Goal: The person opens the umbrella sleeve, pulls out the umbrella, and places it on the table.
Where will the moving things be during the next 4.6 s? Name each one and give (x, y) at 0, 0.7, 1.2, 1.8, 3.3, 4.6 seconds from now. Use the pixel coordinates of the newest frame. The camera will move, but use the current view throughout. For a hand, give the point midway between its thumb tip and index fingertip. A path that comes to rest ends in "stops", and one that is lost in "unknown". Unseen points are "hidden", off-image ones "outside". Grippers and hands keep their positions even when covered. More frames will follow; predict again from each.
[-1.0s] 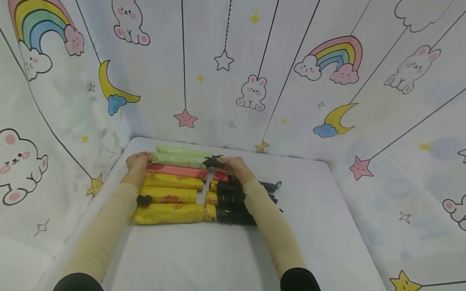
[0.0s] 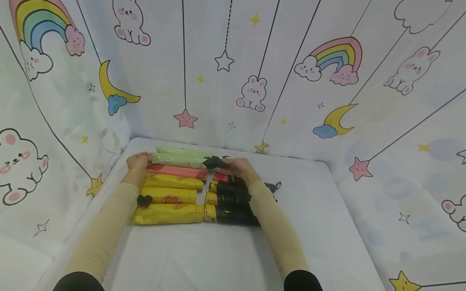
green and black folded umbrella: (209, 162) (210, 163) (212, 163) (215, 163) (221, 164) (231, 166)
right hand: (224, 161) (228, 162) (232, 163) (237, 162) (247, 163) (259, 167)

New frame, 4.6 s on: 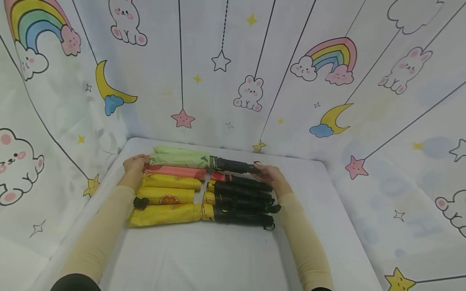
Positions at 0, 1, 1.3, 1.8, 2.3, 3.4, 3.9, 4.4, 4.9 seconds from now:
green and black folded umbrella: (229, 166) (233, 168) (235, 168) (235, 170) (237, 170) (241, 165) stops
left hand: (147, 156) (147, 157) (146, 157) (146, 157) (147, 157) (147, 149) (148, 146) stops
right hand: (257, 167) (264, 169) (267, 170) (270, 171) (270, 173) (273, 166) (244, 156) (226, 158) (215, 159)

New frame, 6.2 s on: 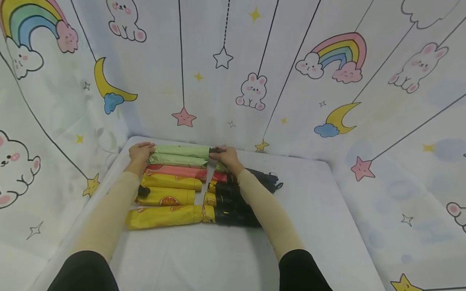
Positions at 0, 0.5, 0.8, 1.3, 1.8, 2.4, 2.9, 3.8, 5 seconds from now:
green and black folded umbrella: (210, 152) (210, 152) (210, 151) (209, 151) (210, 151) (212, 150) (214, 150) (217, 152) (226, 154)
right hand: (213, 151) (217, 151) (218, 150) (221, 148) (227, 148) (232, 148) (237, 149) (244, 150) (254, 152)

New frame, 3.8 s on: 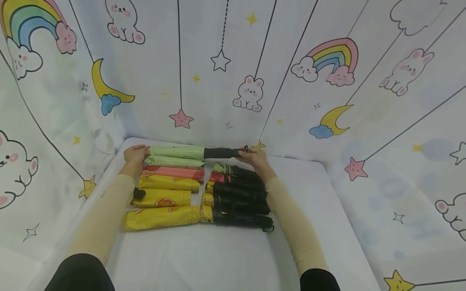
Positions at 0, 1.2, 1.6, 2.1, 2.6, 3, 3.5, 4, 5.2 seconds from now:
green and black folded umbrella: (215, 153) (223, 155) (227, 155) (233, 157) (237, 158) (240, 160) (241, 162) stops
right hand: (241, 151) (251, 153) (255, 154) (260, 156) (265, 156) (269, 159) (269, 162) stops

